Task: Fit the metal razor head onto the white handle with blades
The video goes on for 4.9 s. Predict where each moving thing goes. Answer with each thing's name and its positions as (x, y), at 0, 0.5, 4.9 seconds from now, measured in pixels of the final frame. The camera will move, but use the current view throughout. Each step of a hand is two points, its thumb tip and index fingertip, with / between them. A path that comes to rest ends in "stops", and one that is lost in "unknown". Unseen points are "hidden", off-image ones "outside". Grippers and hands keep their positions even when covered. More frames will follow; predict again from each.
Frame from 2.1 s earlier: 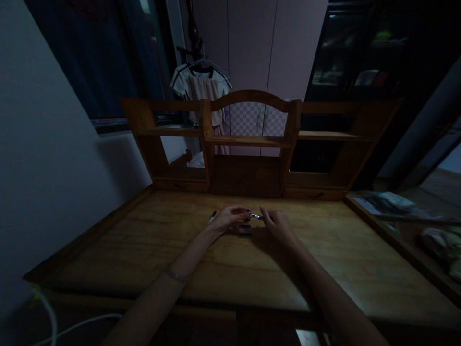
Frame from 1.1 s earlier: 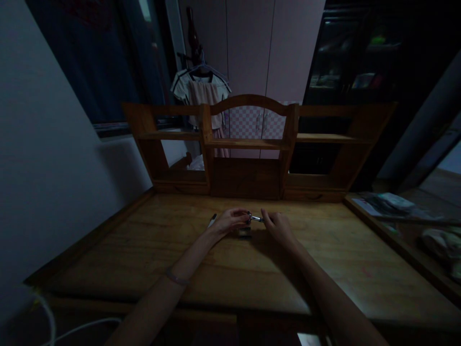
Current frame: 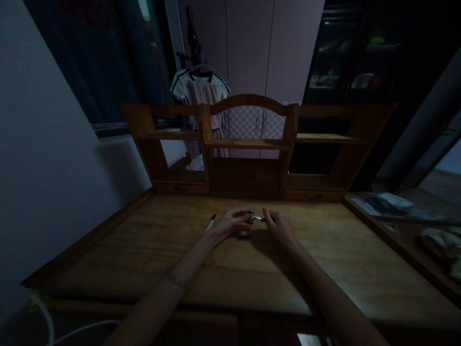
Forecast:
metal razor handle with dark grip: (264, 220) (272, 209) (367, 250)
razor blade cartridge: (250, 217) (260, 197) (348, 230)
left hand: (249, 216)/(253, 212) (219, 221)/(218, 218) (230, 202)/(230, 207)
right hand: (265, 210)/(266, 223) (268, 210)/(266, 206) unknown

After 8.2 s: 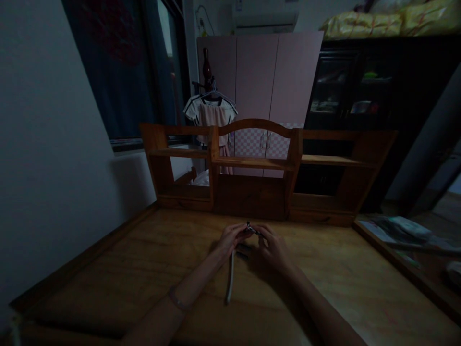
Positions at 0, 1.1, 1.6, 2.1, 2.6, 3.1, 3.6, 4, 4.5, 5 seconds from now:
right hand: (263, 240)/(252, 228) (259, 235)/(259, 240) (260, 233)/(262, 241) (260, 232)/(262, 241) (259, 233)/(261, 241) (259, 233)/(261, 241) (259, 233)/(262, 241) (260, 233)/(260, 240) (259, 233)/(261, 241) (262, 231)/(264, 244)

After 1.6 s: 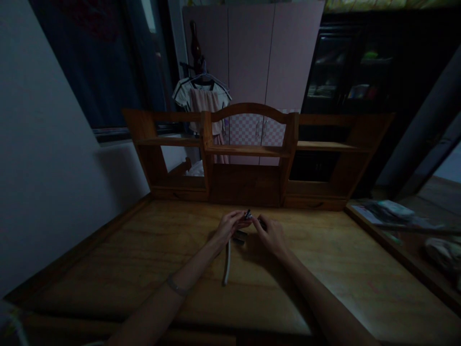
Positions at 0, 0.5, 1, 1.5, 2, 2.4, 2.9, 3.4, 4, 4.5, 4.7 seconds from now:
metal razor handle with dark grip: (260, 222) (260, 223) (260, 224) (260, 223) (261, 223) (261, 224) (261, 224) (261, 222) (274, 215) stops
razor blade cartridge: (248, 214) (248, 215) (247, 215) (247, 215) (248, 215) (248, 215) (249, 215) (244, 214) (243, 227) (241, 234) (242, 234)
left hand: (244, 213)/(248, 214) (244, 213)/(245, 214) (245, 214)/(245, 214) (243, 213)/(244, 214) (246, 214)/(246, 214) (246, 215)/(246, 215) (246, 215)/(247, 216) (243, 213)/(243, 214) (244, 223)/(243, 223) (242, 234)/(243, 232) (242, 235)/(242, 232)
right hand: (255, 219)/(257, 227) (255, 219)/(257, 227) (254, 220)/(256, 227) (254, 220)/(256, 227) (255, 219)/(257, 227) (255, 220)/(256, 226) (254, 220)/(257, 227) (257, 217)/(259, 229) (271, 210)/(269, 221) stops

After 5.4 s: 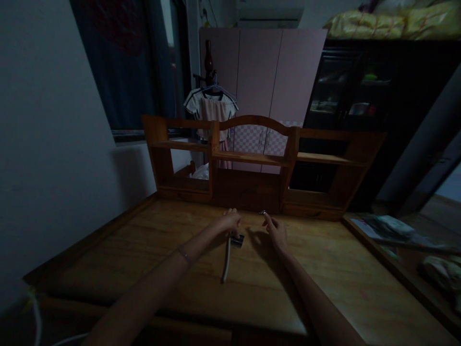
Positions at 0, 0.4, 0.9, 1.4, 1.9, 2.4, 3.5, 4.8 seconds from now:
white toothbrush with dark bristles: (228, 257) (228, 257) (230, 229) (231, 204) (236, 214) (234, 211) (237, 211) (243, 210)
right hand: (268, 216)/(264, 226) (270, 215)/(266, 225) (267, 220)/(266, 221) (262, 222)/(259, 218) (260, 221)/(258, 219) (260, 221)/(259, 219) (261, 220)/(259, 220) (268, 217)/(265, 217)

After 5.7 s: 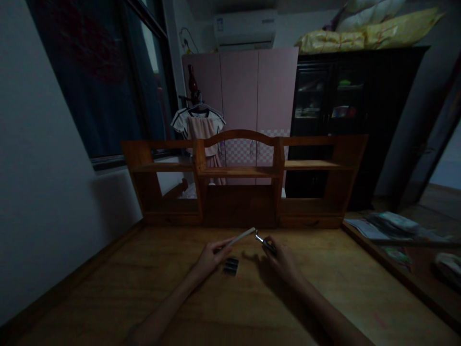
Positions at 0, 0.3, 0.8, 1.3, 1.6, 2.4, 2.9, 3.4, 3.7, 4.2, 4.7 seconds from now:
white toothbrush with dark bristles: (236, 240) (237, 243) (236, 245) (236, 242) (229, 238) (228, 239) (235, 242) (237, 246) (237, 244) (237, 245) (227, 236)

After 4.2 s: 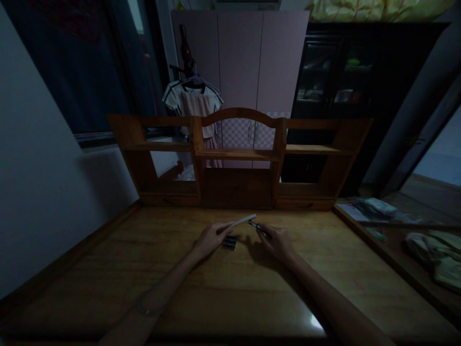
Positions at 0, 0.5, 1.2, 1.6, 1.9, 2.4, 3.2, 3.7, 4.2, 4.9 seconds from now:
metal razor handle with dark grip: (262, 231) (263, 227) (267, 226) (267, 226) (269, 224) (269, 223) (269, 221) (265, 223) (268, 220) (265, 231)
white toothbrush with dark bristles: (236, 223) (227, 215) (240, 220) (236, 217) (235, 219) (237, 218) (234, 217) (237, 220) stops
left hand: (232, 229)/(236, 222) (224, 222)/(227, 215) (232, 229)/(237, 217) stops
right hand: (261, 232)/(256, 228) (261, 230)/(258, 228) (264, 226)/(264, 231) (265, 226)/(263, 232) (267, 224)/(266, 231) (266, 225)/(266, 231) (266, 223)/(263, 227) (263, 224)/(262, 228) (267, 222)/(264, 230) (263, 221)/(258, 233)

